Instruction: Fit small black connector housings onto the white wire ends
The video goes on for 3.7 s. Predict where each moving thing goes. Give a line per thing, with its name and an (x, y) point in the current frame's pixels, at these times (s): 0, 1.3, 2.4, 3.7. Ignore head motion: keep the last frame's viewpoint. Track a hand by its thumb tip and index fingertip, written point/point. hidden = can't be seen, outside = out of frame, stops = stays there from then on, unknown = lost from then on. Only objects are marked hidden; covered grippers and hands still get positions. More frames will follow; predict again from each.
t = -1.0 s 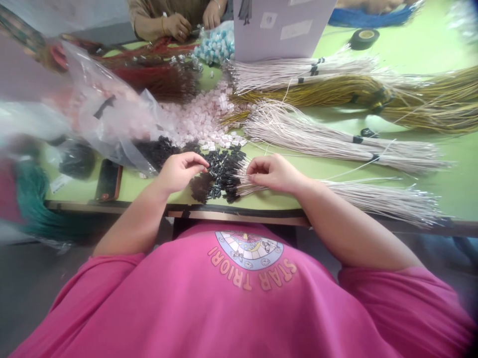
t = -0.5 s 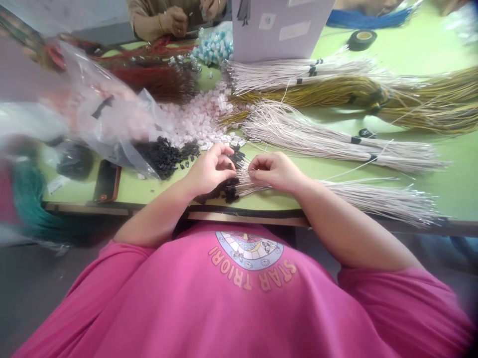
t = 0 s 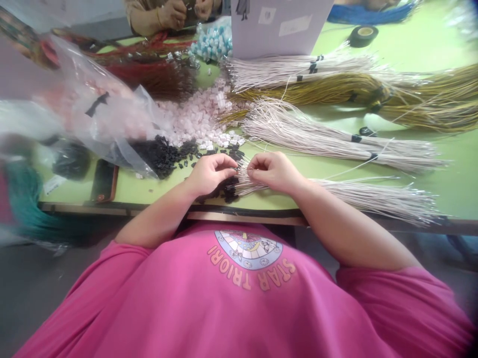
left hand: (237, 172)/(236, 167) (240, 175)/(241, 173) (237, 170)/(240, 168) (244, 176)/(243, 174)

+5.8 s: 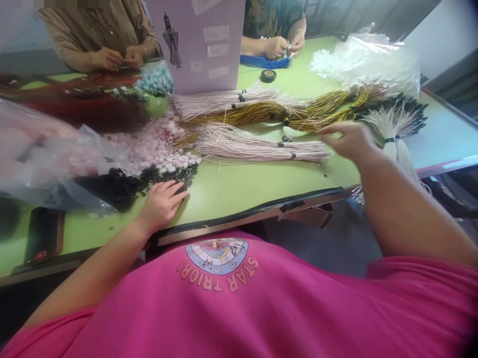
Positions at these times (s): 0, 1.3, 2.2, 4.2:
thin taped white wire bundle: hidden hidden (281, 141) (150, 12)
thick taped white wire bundle: (265, 149) (269, 155) (281, 154) (264, 143)
left hand: (180, 203)/(189, 195) (244, 179)/(248, 153) (289, 143)/(282, 146) outside

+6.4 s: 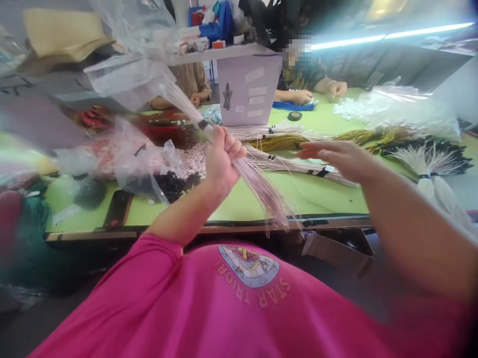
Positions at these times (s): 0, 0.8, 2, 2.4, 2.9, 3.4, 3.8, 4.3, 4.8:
thin taped white wire bundle: (228, 154) (279, 206) (276, 204) (274, 204) (273, 204) (273, 204) (276, 204) stops
left hand: (217, 124)/(226, 135) (227, 239)/(239, 229) (221, 205)/(222, 209) (219, 209)/(218, 212) (223, 209)/(221, 210) (227, 214)/(225, 215) (224, 211)/(224, 206) (230, 208)/(226, 212) (222, 206)/(222, 207)
right hand: (314, 155)/(300, 149) (299, 204)/(287, 200) (232, 208)/(230, 210) (231, 208)/(230, 211) (231, 204)/(230, 206) (231, 202)/(231, 206) (236, 209)/(234, 208) (242, 203)/(242, 203) (241, 214)/(242, 210)

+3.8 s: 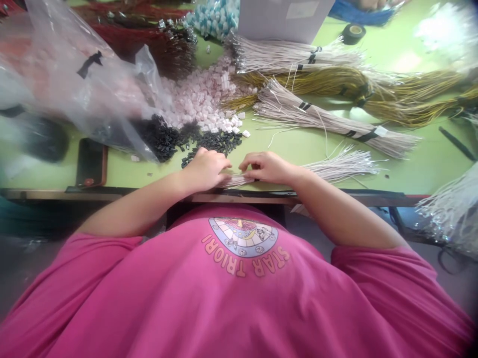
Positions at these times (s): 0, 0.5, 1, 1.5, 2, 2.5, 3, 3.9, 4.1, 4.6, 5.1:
left hand: (230, 176)/(230, 169) (238, 173)/(232, 176) (228, 171)/(227, 171) (202, 177)/(200, 160) (199, 165)/(198, 161) (198, 161)/(199, 161) (198, 149)/(201, 147) (225, 156)/(230, 150) (233, 158)/(232, 154) (235, 161)/(231, 157) (237, 160)/(233, 158)
right hand: (247, 175)/(242, 173) (253, 167)/(252, 167) (251, 181)/(252, 176) (255, 179)/(253, 176) (237, 176)/(240, 178) (239, 176)/(246, 175) (242, 168)/(247, 169) (242, 163)/(247, 167) (242, 161)/(247, 166) (243, 159)/(251, 166) (243, 159)/(252, 165)

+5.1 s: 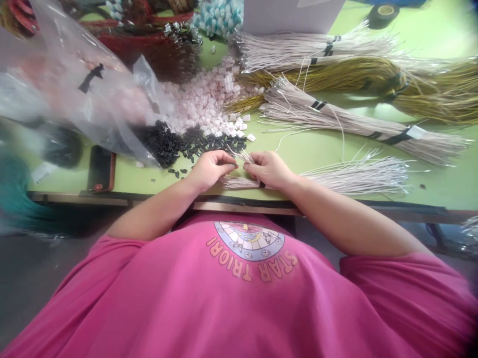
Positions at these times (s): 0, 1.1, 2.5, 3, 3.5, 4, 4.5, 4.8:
left hand: (239, 168)/(235, 165) (230, 157)/(227, 157) (232, 161)/(231, 159) (232, 162)/(235, 160) (237, 163)/(239, 160) (230, 174)/(230, 174) (242, 159)/(237, 157) (239, 186)/(236, 186)
right hand: (245, 166)/(254, 173) (246, 170)/(247, 167) (246, 165)/(246, 169) (246, 164)/(248, 170) (243, 163)/(247, 170) (245, 161)/(246, 165) (246, 162)/(247, 169) (245, 162)/(245, 166)

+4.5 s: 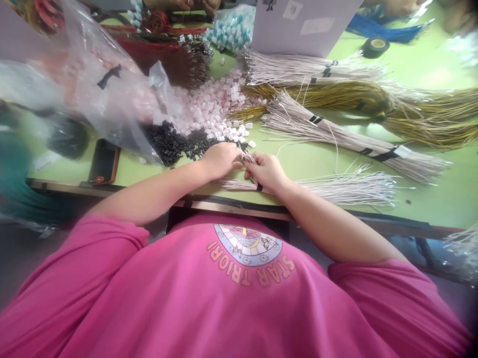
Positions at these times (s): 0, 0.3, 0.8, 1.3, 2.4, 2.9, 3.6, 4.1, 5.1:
left hand: (242, 163)/(238, 161) (239, 189)/(235, 188) (224, 166)/(225, 160) (233, 153)/(238, 155) (237, 167)/(236, 163) (238, 167)/(238, 164) (229, 157)/(230, 157) (231, 157)/(229, 155) (233, 164)/(237, 161)

